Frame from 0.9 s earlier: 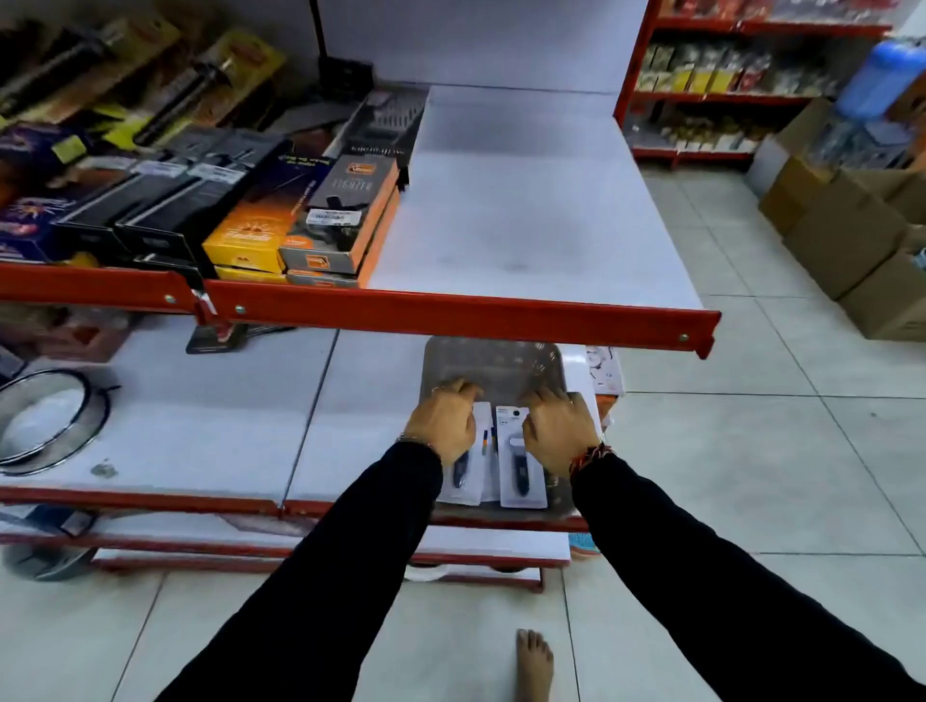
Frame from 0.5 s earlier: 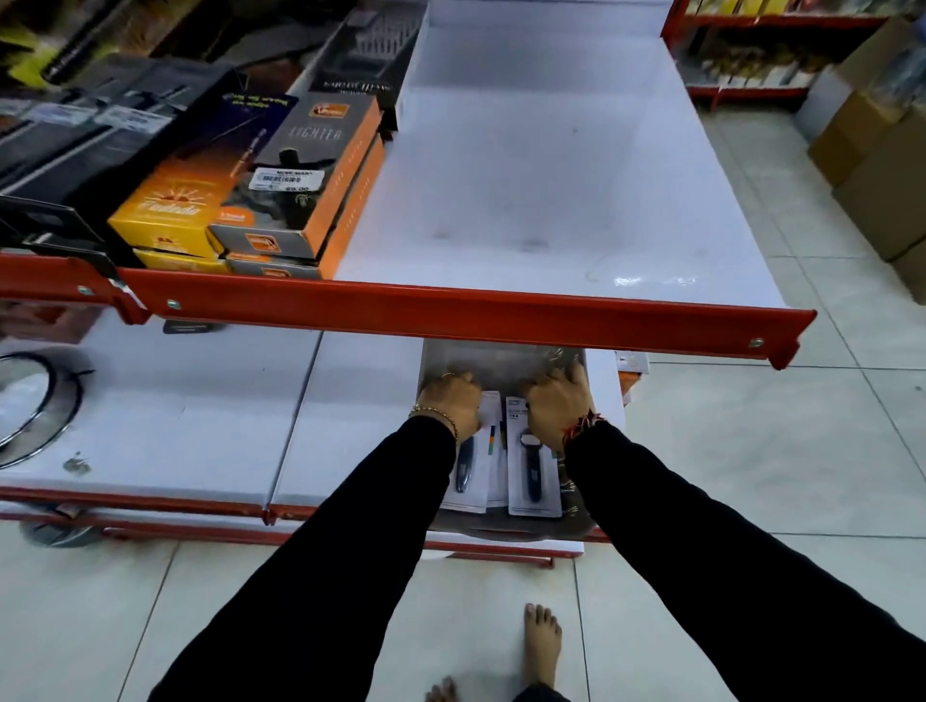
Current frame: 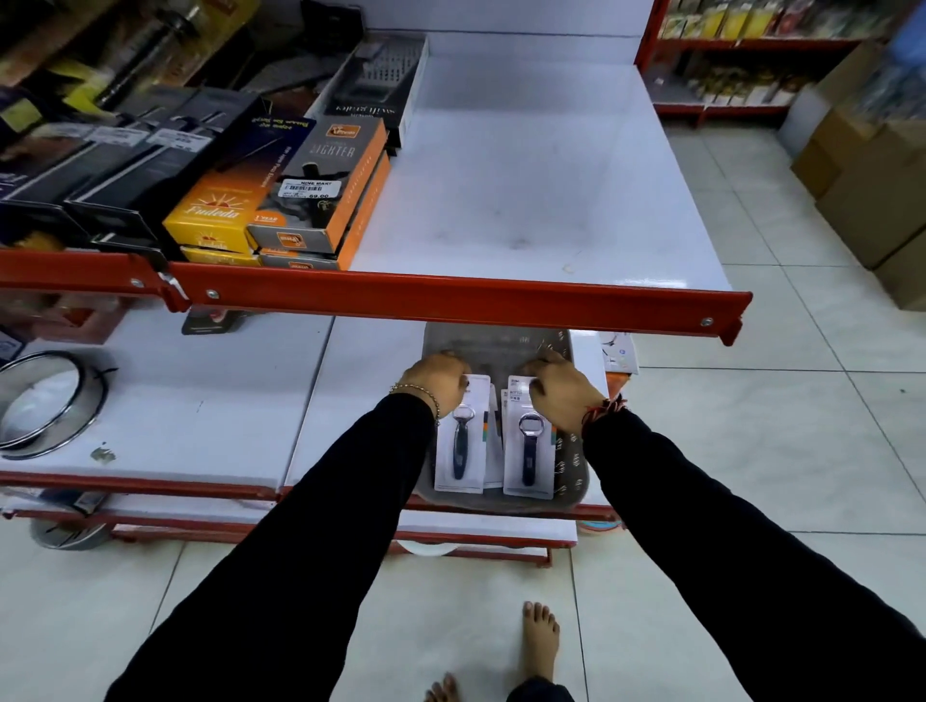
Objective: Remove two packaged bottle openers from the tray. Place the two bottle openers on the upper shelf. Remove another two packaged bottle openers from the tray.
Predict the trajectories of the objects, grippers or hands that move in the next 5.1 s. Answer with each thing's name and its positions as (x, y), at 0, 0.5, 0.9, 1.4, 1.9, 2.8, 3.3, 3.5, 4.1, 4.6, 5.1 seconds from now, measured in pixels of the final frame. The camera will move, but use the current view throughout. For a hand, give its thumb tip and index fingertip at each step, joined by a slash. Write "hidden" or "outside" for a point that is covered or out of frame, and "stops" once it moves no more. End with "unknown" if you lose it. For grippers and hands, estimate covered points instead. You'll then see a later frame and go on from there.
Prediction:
packaged dark bottle opener, rounded handle: (462, 434) (444, 427) (426, 310) (405, 167) (440, 235) stops
packaged dark bottle opener, flat handle: (530, 440) (548, 438) (573, 302) (519, 181) (510, 241) stops
packaged white bottle opener: hidden (479, 440) (479, 440) (479, 440) (479, 440) (479, 440) (479, 440) (479, 440) (481, 435) (478, 454) (568, 271)
packaged white bottle opener: hidden hidden (526, 446) (526, 446) (526, 446) (526, 446) (526, 446) (525, 445) (529, 438) (576, 451) (741, 263)
left hand: (460, 375)/(460, 376) (424, 345)/(430, 344) (396, 150)/(402, 156) (374, 60)/(381, 61) (439, 174)/(442, 155) (487, 356)/(485, 344) (476, 402)/(473, 383) (473, 403)/(474, 378) (473, 386)/(485, 375) (469, 394)/(492, 365) (555, 163)/(586, 102)
right hand: (540, 385)/(524, 376) (577, 369)/(542, 348) (637, 180)/(585, 147) (553, 84)/(519, 67) (522, 171)/(500, 154) (540, 391)/(523, 363) (541, 411)/(531, 390) (534, 406)/(521, 381) (538, 386)/(524, 373) (609, 397)/(574, 365) (824, 122)/(788, 123)

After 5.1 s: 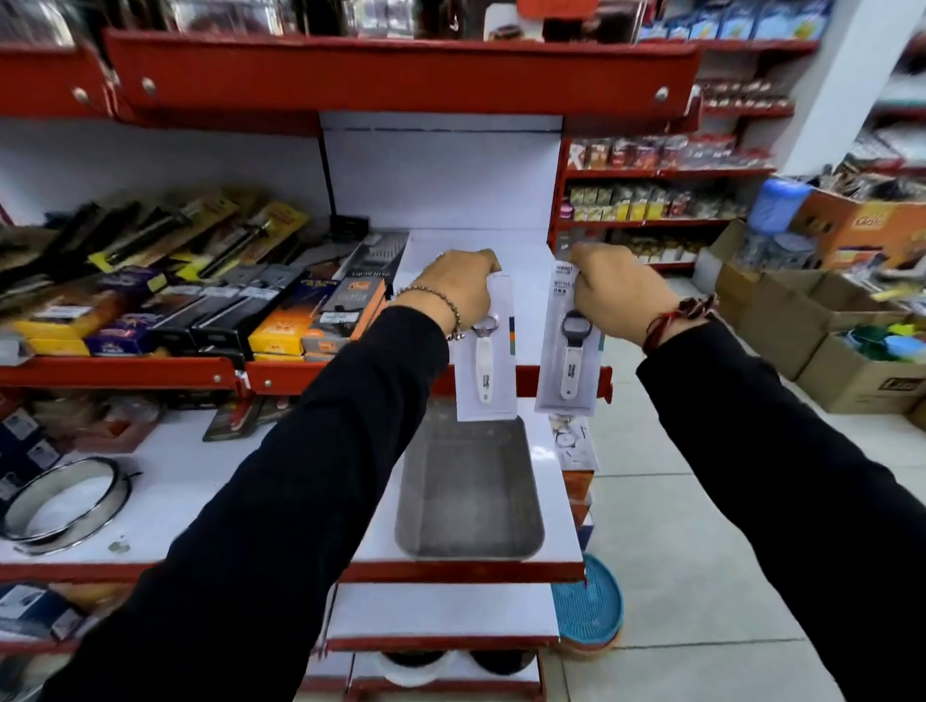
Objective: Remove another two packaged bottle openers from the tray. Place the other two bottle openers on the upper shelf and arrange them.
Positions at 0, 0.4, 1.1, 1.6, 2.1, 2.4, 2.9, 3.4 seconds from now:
packaged white bottle opener: (485, 350) (512, 307) (513, 348) (512, 353) (512, 353) (512, 353) (514, 345) (511, 344)
packaged white bottle opener: (572, 343) (568, 312) (562, 350) stops
left hand: (475, 301)/(490, 273) (500, 257)/(510, 243) (509, 316)/(514, 304) (433, 314)/(445, 303) (411, 350)/(425, 329) (425, 328)/(433, 309) (530, 351)/(519, 326) (528, 352)/(516, 326)
right hand: (593, 280)/(582, 281) (571, 259)/(569, 259) (555, 307)/(547, 293) (502, 309)/(496, 295) (472, 355)/(463, 333) (485, 340)/(475, 318) (573, 350)/(554, 330) (570, 352)/(550, 327)

